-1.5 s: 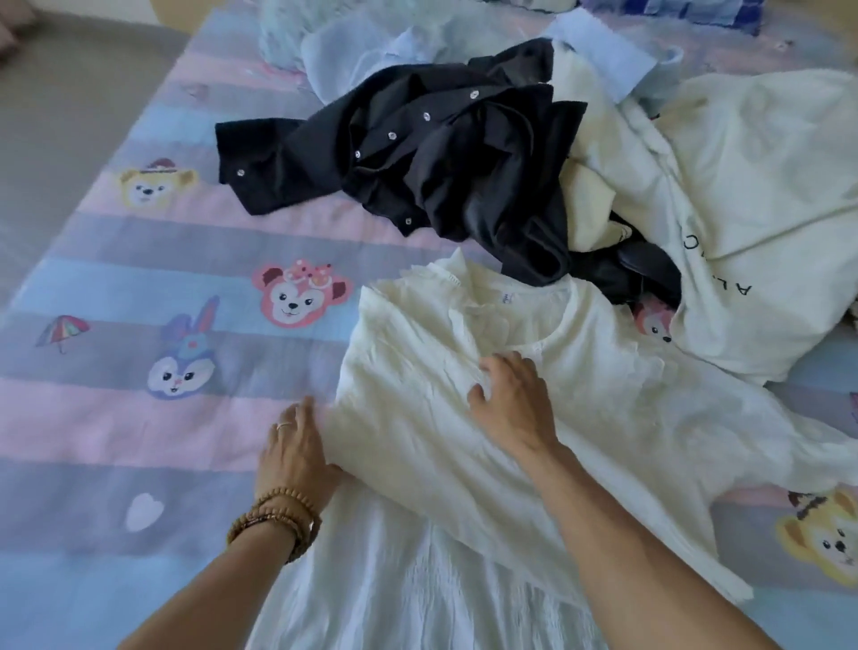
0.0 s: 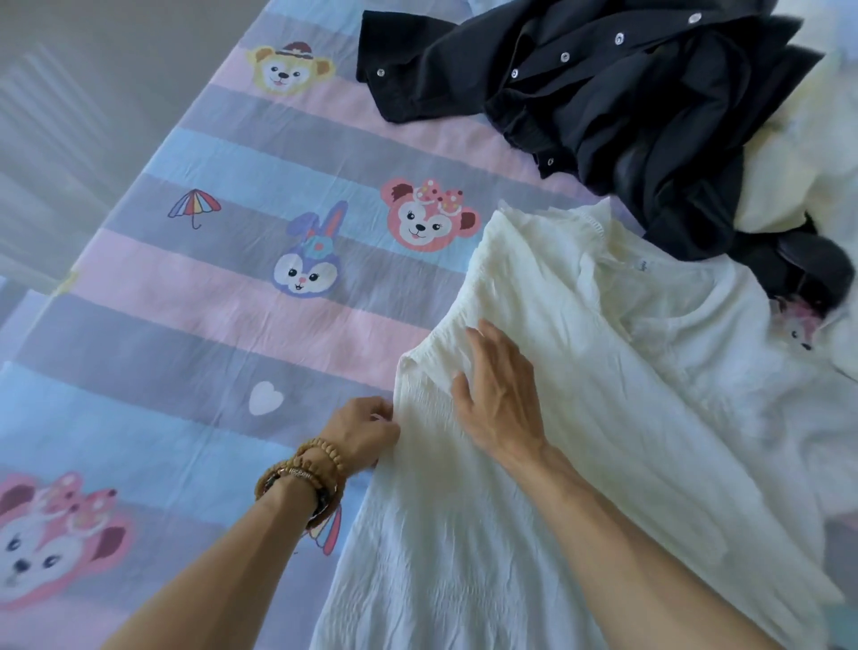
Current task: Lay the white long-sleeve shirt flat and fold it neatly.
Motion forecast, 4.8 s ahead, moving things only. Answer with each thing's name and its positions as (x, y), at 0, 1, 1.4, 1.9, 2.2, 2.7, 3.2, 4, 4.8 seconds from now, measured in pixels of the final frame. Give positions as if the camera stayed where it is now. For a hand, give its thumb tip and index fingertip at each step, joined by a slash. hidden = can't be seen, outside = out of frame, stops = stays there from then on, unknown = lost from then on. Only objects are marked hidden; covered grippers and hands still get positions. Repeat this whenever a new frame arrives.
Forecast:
white crinkled long-sleeve shirt: (570, 496) (596, 515) (595, 496) (672, 480) (702, 518) (647, 532) (597, 515) (610, 501) (664, 507)
left hand: (398, 428)/(402, 429) (579, 503)/(595, 441) (707, 495)/(680, 455) outside outside (624, 467)/(541, 460) (476, 424)/(477, 435) (809, 539)/(763, 473) (808, 488)/(761, 446)
right hand: (463, 378)/(469, 336) (648, 480)/(634, 449) (792, 518)/(787, 506) outside outside (701, 439)/(673, 422) (666, 454)/(648, 420) (819, 387)/(786, 348) (833, 352)/(821, 349)

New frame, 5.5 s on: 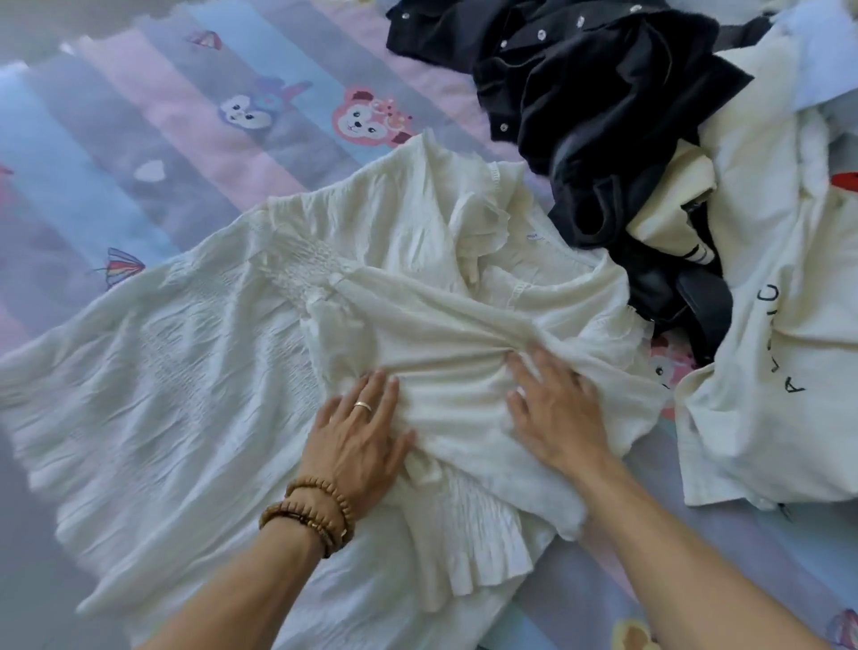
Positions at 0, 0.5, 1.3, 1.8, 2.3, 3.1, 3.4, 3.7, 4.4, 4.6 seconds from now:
white crinkled long-sleeve shirt: (342, 382) (323, 363) (329, 416) (388, 443) (394, 398) (374, 408) (374, 421) (360, 433) (359, 445) (366, 444)
left hand: (408, 429)/(388, 394) (132, 341)/(85, 303) (99, 492)/(64, 467) (217, 533)/(196, 520) (400, 344)/(373, 274) (281, 385)/(232, 345) (136, 444)/(112, 470) (94, 441)/(83, 481) (364, 555)/(356, 545) (449, 637)/(393, 574)
right hand: (513, 391)/(511, 362) (304, 243)/(294, 206) (375, 226)/(375, 223) (418, 285)/(420, 273) (385, 258)/(389, 249) (352, 307)/(372, 260) (230, 444)/(252, 372) (224, 432)/(243, 356) (463, 468)/(464, 446) (536, 550)/(516, 457)

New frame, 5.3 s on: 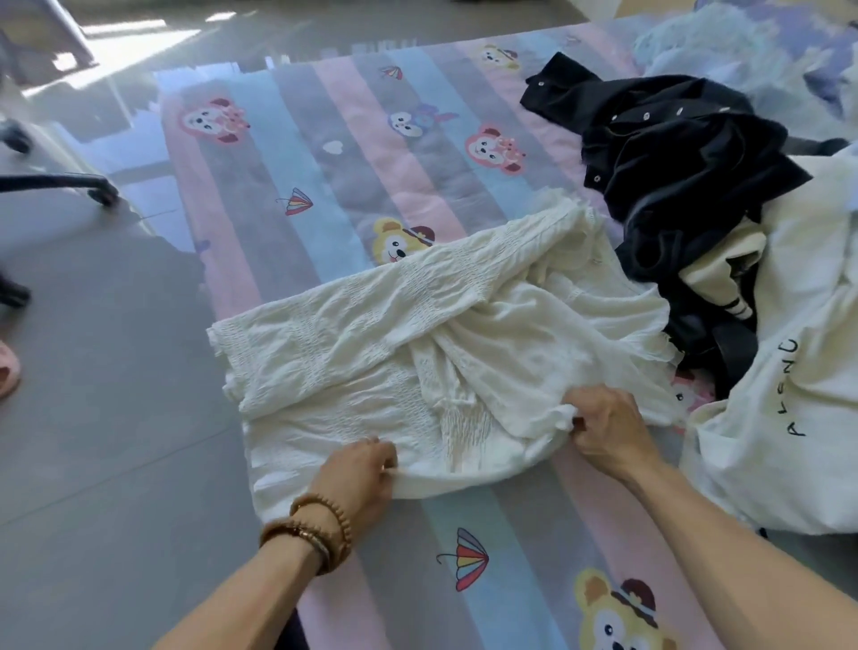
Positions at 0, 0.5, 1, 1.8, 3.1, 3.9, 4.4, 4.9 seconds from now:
white crinkled long-sleeve shirt: (442, 362) (420, 328) (421, 337) (441, 317) (395, 327) (350, 321) (440, 296) (469, 304)
left hand: (375, 465)/(392, 461) (288, 364)/(294, 357) (483, 362)/(480, 312) (484, 372)/(453, 291) (279, 380)/(291, 372) (200, 329)/(206, 315) (388, 245)/(388, 245) (453, 238)/(453, 254)
right hand: (581, 426)/(578, 424) (490, 290)/(490, 288) (531, 300)/(539, 270) (572, 256)/(574, 253) (282, 444)/(295, 463) (246, 450)/(276, 439) (453, 371)/(444, 378) (483, 363)/(501, 344)

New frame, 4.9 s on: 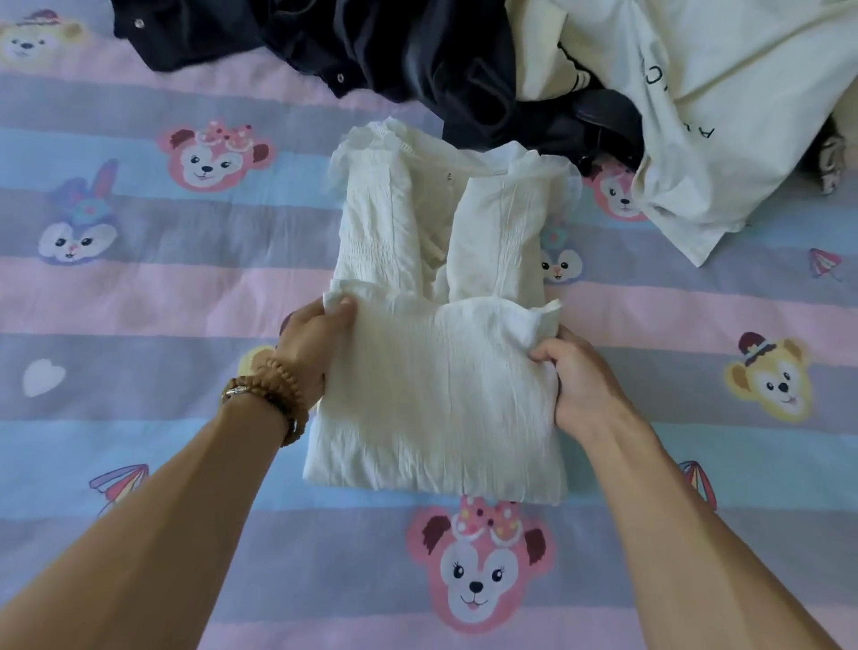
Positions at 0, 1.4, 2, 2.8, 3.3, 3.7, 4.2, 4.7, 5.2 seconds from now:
white crinkled long-sleeve shirt: (440, 328) (435, 382) (439, 362) (436, 277) (441, 263) (441, 271) (458, 256) (486, 282) outside
left hand: (351, 298)/(366, 308) (264, 515)/(256, 459) (342, 439)/(367, 375) (318, 290)/(321, 323) (410, 248)/(404, 193) (381, 285)/(372, 245) (377, 201)/(358, 229) (395, 234)/(396, 278) outside
right hand: (528, 358)/(512, 324) (612, 501)/(602, 469) (513, 410)/(498, 386) (543, 313)/(549, 340) (482, 238)/(488, 198) (491, 276)/(486, 228) (520, 211)/(525, 219) (556, 267)/(548, 274) outside

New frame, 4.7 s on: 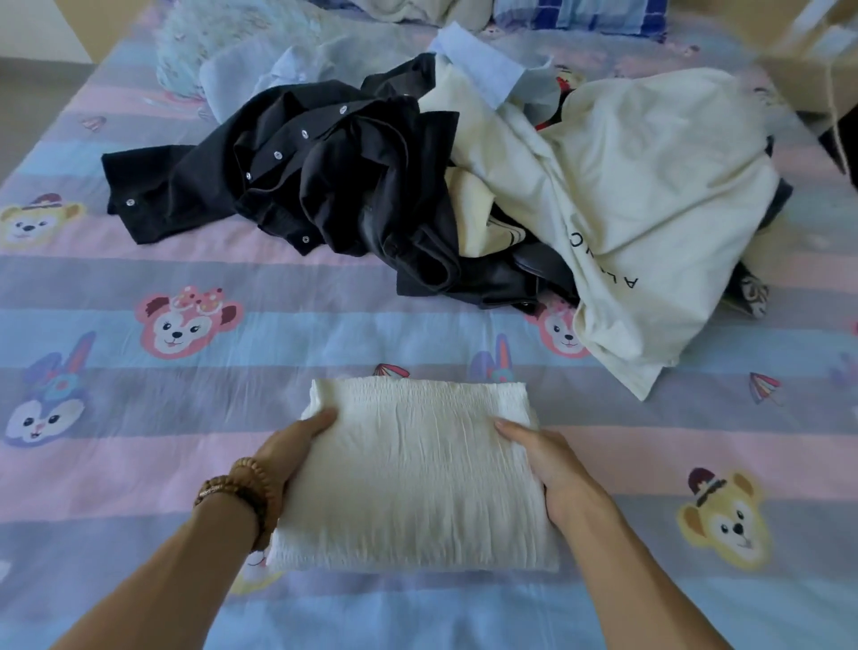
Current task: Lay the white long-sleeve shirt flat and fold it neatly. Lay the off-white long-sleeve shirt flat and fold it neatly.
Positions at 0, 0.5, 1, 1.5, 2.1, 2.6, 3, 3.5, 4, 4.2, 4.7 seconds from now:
white crinkled long-sleeve shirt: (416, 472) outside outside outside outside outside stops
off-white collared shirt with black lettering: (643, 208) (643, 208) (643, 208) (643, 208) (643, 208) (643, 208) (643, 208) (627, 197) (777, 311) (787, 429) outside
left hand: (340, 408)/(345, 444) (767, 531)/(742, 559) outside outside outside outside (630, 398)/(600, 360) (568, 390)/(549, 341) outside unknown
right hand: (493, 429)/(489, 431) outside outside outside outside outside (668, 345)/(675, 313) (688, 293)/(680, 299) outside unknown

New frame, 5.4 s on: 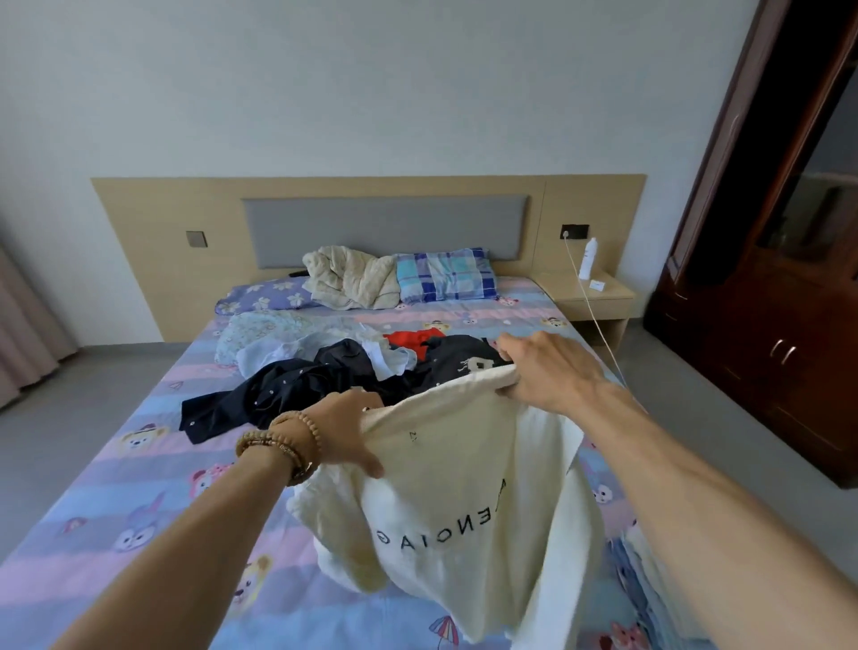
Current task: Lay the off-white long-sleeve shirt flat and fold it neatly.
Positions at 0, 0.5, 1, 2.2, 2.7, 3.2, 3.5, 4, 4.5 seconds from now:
off-white collared shirt with black lettering: (456, 509) (418, 504) (333, 520) (361, 533) (372, 560) (330, 535) (331, 516) (294, 507) (305, 518)
left hand: (381, 472)/(381, 424) (301, 400)/(310, 402) (242, 348)/(233, 357) (325, 478)/(315, 474) (302, 567)/(307, 575) (211, 526)/(215, 522) (211, 582)/(206, 583) (177, 555)/(169, 557) (196, 529)/(195, 513)
right hand: (499, 381)/(508, 359) (482, 397)/(473, 399) (420, 420)/(424, 378) (377, 455)/(383, 452) (323, 578)/(332, 575) (300, 516)/(296, 515) (257, 509)/(252, 494) (217, 520)/(219, 521) (250, 505)/(261, 489)

